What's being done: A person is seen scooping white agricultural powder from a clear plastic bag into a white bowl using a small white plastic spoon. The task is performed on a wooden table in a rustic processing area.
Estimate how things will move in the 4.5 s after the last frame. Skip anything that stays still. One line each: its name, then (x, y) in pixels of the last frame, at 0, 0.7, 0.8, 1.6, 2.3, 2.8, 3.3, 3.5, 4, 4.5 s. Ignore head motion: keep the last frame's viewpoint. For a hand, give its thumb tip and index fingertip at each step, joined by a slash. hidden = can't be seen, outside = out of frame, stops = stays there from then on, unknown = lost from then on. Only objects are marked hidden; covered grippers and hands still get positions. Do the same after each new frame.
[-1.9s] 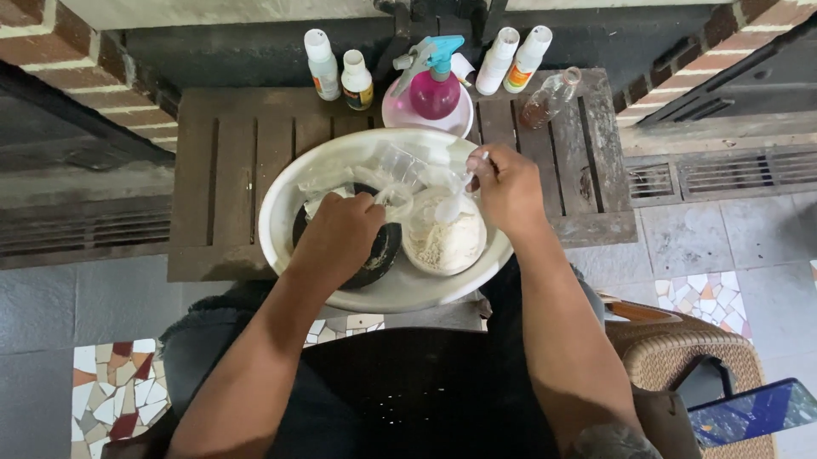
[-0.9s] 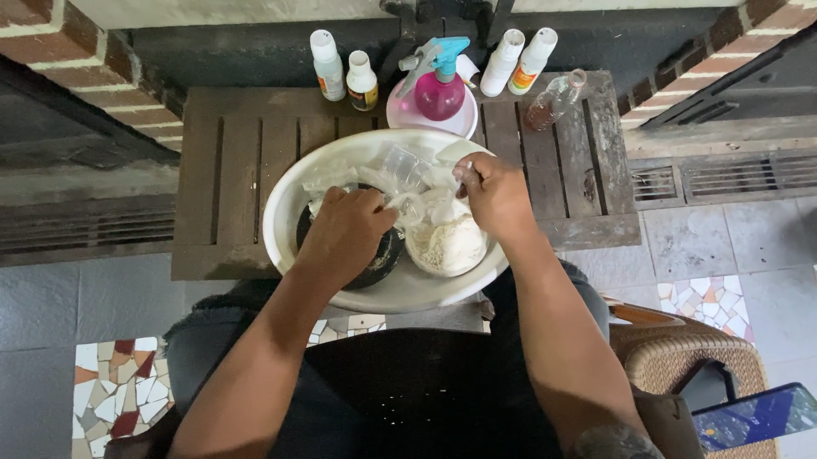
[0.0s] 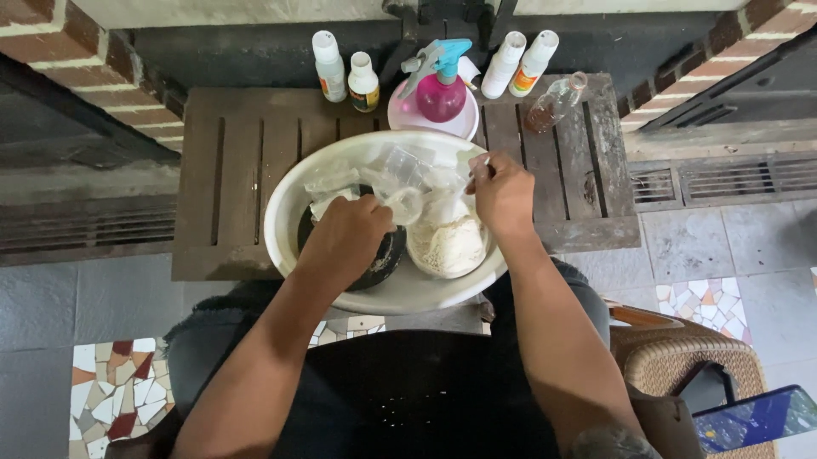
small white plastic spoon: (465, 187) (477, 186) (479, 189) (434, 195) (449, 189) (447, 192) (451, 190) (460, 189) (476, 187) (450, 188)
left hand: (379, 218)/(379, 232) (384, 227)/(380, 243) (385, 227)/(379, 245) (387, 234)/(389, 232) (376, 218)/(369, 231) (379, 219)/(373, 230) (376, 220)/(372, 233) (376, 223)/(374, 232) (386, 233)/(385, 239) (396, 242)/(397, 238)
right hand: (477, 164)/(471, 171) (504, 159)/(494, 162) (519, 161)/(505, 161) (439, 187)/(433, 186) (459, 167)/(453, 175) (454, 170)/(449, 177) (461, 169)/(455, 173) (473, 164)/(464, 170) (519, 153)/(507, 158) (453, 164)/(462, 185)

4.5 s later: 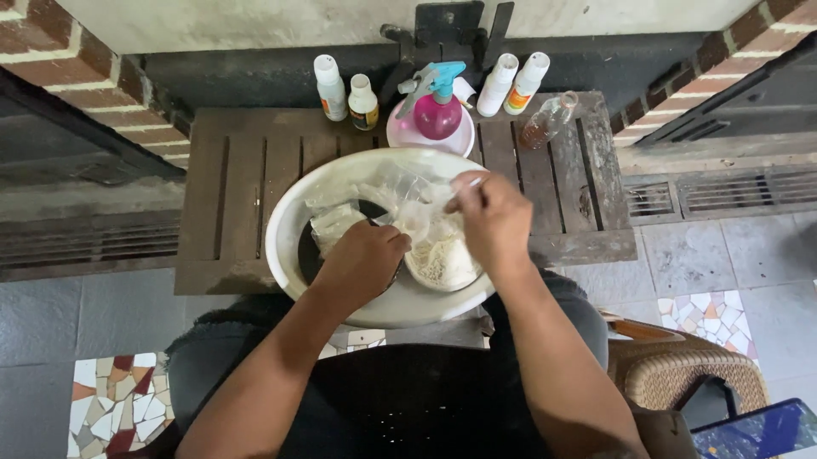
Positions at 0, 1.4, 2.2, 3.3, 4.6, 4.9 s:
small white plastic spoon: (446, 201) (445, 204) (442, 207) (431, 206) (469, 210) (465, 208)
small clear plastic bag: (414, 221) (396, 200) (399, 203) (414, 210) (405, 215) (404, 215)
left hand: (394, 254)/(396, 251) (388, 224)/(378, 236) (390, 228)/(377, 243) (397, 242)/(389, 254) (387, 240)/(380, 250) (386, 241)/(383, 245)
right hand: (448, 179)/(457, 199) (453, 187)/(450, 194) (450, 190)/(444, 196) (436, 196)/(431, 198) (468, 183)/(471, 184) (465, 184)/(465, 185)

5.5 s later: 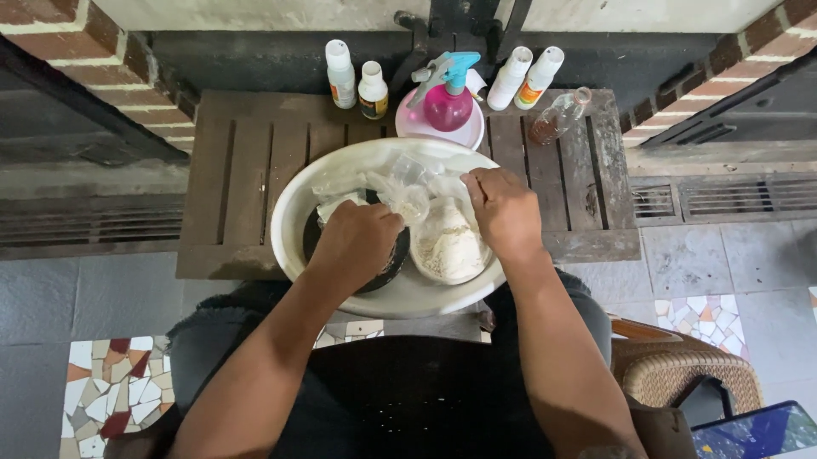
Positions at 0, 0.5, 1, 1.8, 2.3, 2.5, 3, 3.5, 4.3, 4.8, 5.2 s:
small white plastic spoon: (462, 201) (474, 196) (466, 196) (452, 200) (476, 197) (486, 199) (463, 193) (473, 190) (452, 200) (449, 202) (456, 198)
small clear plastic bag: (410, 204) (411, 204) (407, 205) (406, 208) (408, 215) (414, 218) (423, 218) (393, 195) (402, 202) stops
left hand: (395, 230)/(385, 238) (397, 230)/(384, 238) (390, 226)/(381, 238) (387, 226)/(383, 235) (385, 231)/(382, 239) (389, 237)/(384, 247) (401, 241)/(399, 246) (378, 217)/(372, 231) (387, 216)/(379, 236) stops
right hand: (465, 177)/(472, 179) (480, 165)/(487, 180) (473, 170)/(469, 182) (461, 179)/(453, 184) (502, 167)/(496, 175) (526, 166)/(513, 173) (488, 163)/(485, 173) (505, 163)/(497, 168) (464, 177)/(455, 186) (459, 183)/(450, 190) (468, 179)/(459, 183)

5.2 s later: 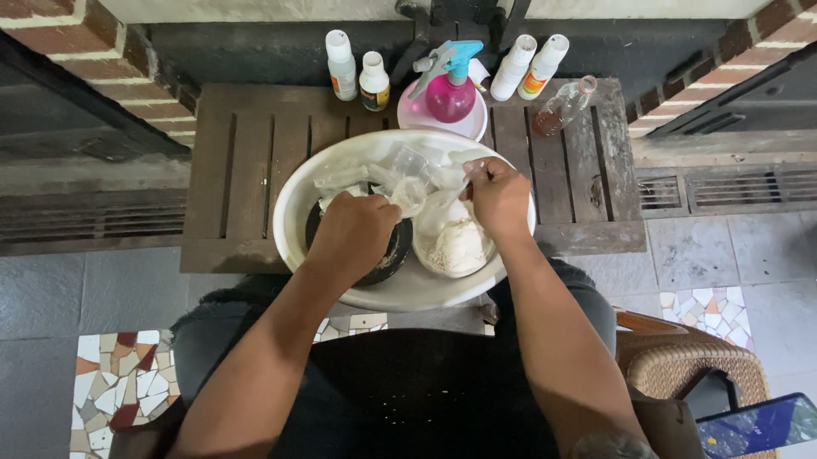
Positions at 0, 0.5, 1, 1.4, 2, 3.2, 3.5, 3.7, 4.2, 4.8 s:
small white plastic spoon: (460, 190) (487, 190) (479, 181) (477, 176) (473, 188) (467, 183) (471, 183) (475, 183) (483, 185) (479, 178)
small clear plastic bag: (408, 196) (418, 202) (429, 206) (420, 200) (412, 188) (415, 192) (415, 192) (415, 194) (423, 206) (415, 195)
left hand: (392, 214)/(383, 230) (396, 225)/(392, 236) (411, 237)/(411, 234) (403, 231)/(403, 229) (402, 217)/(394, 226) (405, 219)/(396, 227) (406, 218)/(397, 226) (405, 220)/(397, 230) (403, 233)/(398, 242) (379, 224)/(387, 239)
right hand: (471, 170)/(462, 175) (533, 152)/(518, 156) (520, 148)/(510, 166) (512, 154)/(506, 159) (480, 167)/(485, 163) (486, 156)/(474, 162) (489, 151)/(476, 163) (505, 150)/(489, 159) (534, 143)/(517, 148) (519, 148)/(508, 148)

